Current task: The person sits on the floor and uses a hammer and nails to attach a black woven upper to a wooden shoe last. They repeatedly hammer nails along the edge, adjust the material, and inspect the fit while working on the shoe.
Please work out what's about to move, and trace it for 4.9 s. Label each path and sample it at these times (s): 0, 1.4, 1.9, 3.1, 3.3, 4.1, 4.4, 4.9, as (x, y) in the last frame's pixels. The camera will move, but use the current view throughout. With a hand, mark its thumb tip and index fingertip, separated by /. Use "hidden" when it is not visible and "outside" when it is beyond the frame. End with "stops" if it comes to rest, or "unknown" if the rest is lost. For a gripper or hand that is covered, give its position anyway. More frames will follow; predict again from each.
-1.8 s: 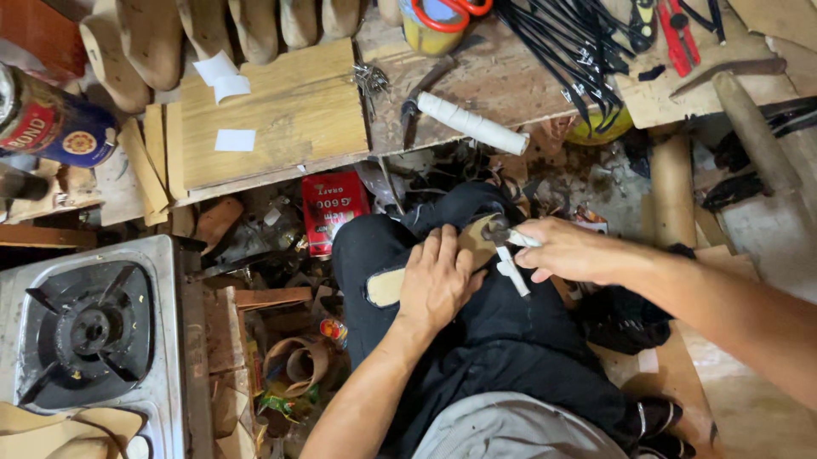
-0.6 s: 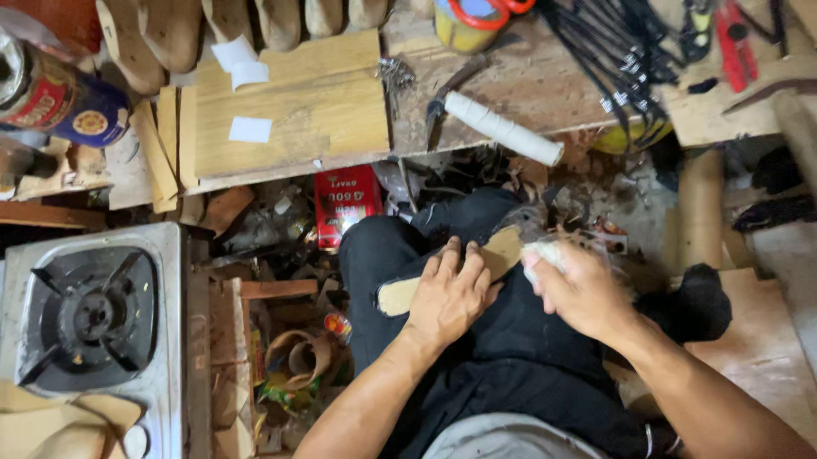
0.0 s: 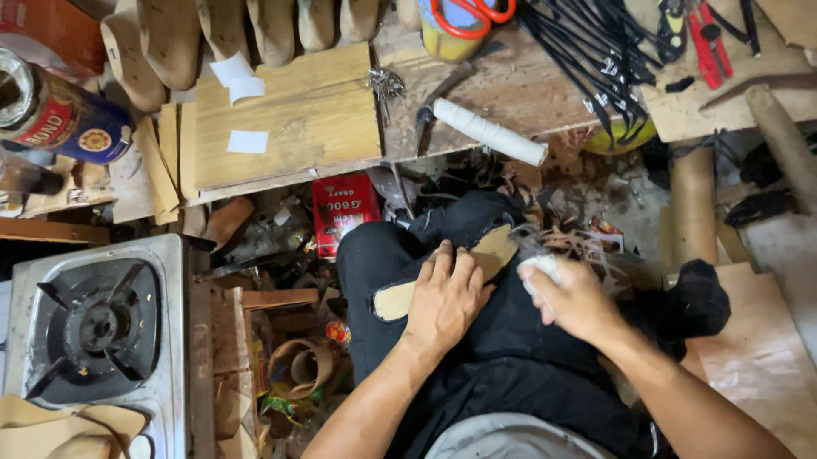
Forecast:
wooden shoe last with black woven upper: (444, 273) (441, 248) (465, 266) (448, 249) (450, 250) (449, 250) (458, 254) (462, 255)
pincers with white-wrapped handles: (536, 263) (464, 321) (502, 341) (454, 315) (458, 316) (473, 317) (507, 296) (498, 326)
left hand: (491, 288)/(472, 264) (419, 307)/(400, 288) (439, 335)/(442, 317) (415, 310)/(405, 297) (417, 312)/(405, 291) (426, 299)/(421, 271) (445, 316)/(440, 287) (449, 325)/(449, 292)
right hand: (525, 272)/(523, 282) (468, 328)/(456, 323) (505, 348)/(493, 340) (456, 325)/(457, 310) (462, 324)/(467, 315) (473, 325)/(473, 321) (510, 302)/(512, 300) (505, 340)/(497, 319)

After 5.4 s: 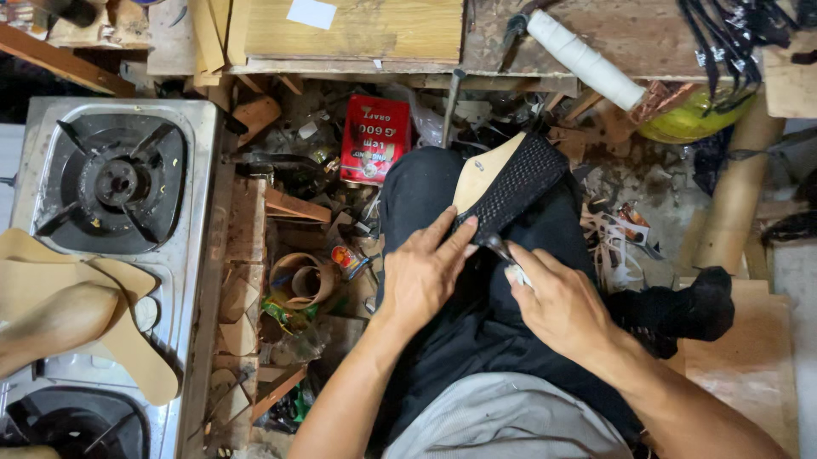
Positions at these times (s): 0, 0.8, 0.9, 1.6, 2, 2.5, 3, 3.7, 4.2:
wooden shoe last with black woven upper: (500, 191) (497, 187) (498, 186) (496, 185) (501, 183) (499, 187) (496, 186) (506, 209) (463, 208)
pincers with white-wrapped handles: (513, 268) (512, 266) (515, 261) (508, 245) (511, 246) (511, 241) (540, 249) (599, 205) (544, 262)
left hand: (468, 252)/(472, 220) (468, 240)/(468, 199) (470, 241)/(468, 200) (459, 232)/(464, 193) (463, 229)/(464, 192) (462, 213)/(458, 195) (453, 216)/(452, 184) (442, 255)/(446, 214) (406, 202)/(433, 183)
right hand: (513, 279)/(509, 247) (510, 273)/(498, 269) (514, 269)/(500, 263) (502, 249)/(502, 228) (511, 253)/(518, 249) (510, 254)/(516, 249) (506, 236)/(504, 228) (588, 192)/(584, 195) (487, 289)/(529, 230)

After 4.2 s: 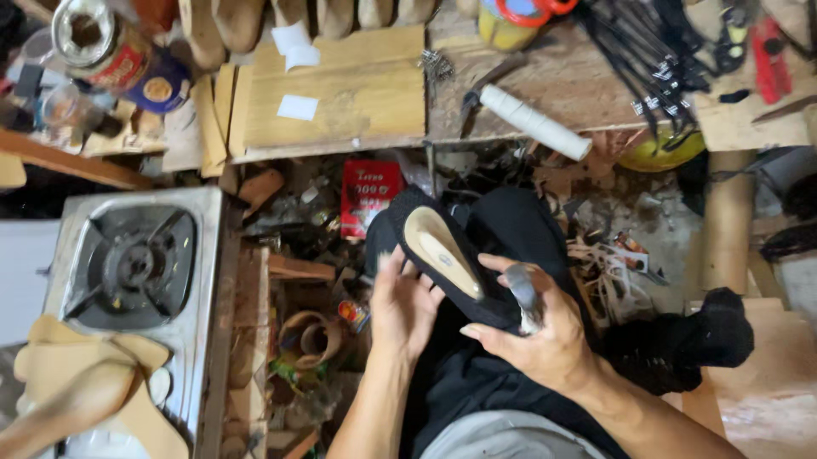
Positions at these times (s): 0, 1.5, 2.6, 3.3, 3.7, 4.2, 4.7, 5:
wooden shoe last with black woven upper: (447, 259) (473, 282) (503, 295) (502, 307) stops
pincers with white-wrapped handles: (526, 303) (587, 306) (547, 278) (553, 295) (566, 278) (556, 280) (575, 276) (564, 278)
left hand: (395, 257)/(420, 236) (391, 276)/(388, 241) (519, 271)/(495, 219) (514, 271)/(512, 227) (525, 276)/(508, 227) (518, 267)/(512, 224) (535, 274)/(518, 228) (530, 277)/(516, 226)
right hand: (476, 334)/(506, 275) (545, 319)/(551, 284) (573, 293)/(535, 256) (565, 306)/(546, 265) (585, 298)/(558, 267) (568, 293)/(546, 249) (586, 295)/(562, 257) (581, 288)/(556, 243)

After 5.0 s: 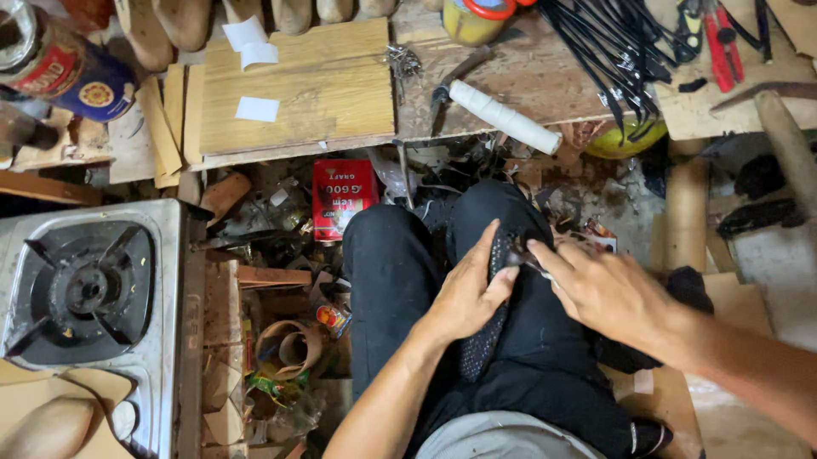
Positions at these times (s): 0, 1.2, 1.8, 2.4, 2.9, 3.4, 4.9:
pincers with white-wrapped handles: (541, 270) (535, 280) (542, 275) (538, 280) (541, 287) (538, 293) (533, 374)
left hand: (508, 271)/(491, 221) (505, 255)/(507, 222) (506, 254)/(507, 219) (508, 252)/(505, 224) (503, 261)/(500, 229) (502, 267)/(505, 235) (459, 247)/(446, 210)
right hand: (558, 280)/(532, 236) (539, 288)/(533, 247) (555, 292)/(542, 243) (546, 300)/(541, 255) (538, 301)/(535, 269) (543, 312)/(541, 265) (494, 132)/(491, 95)

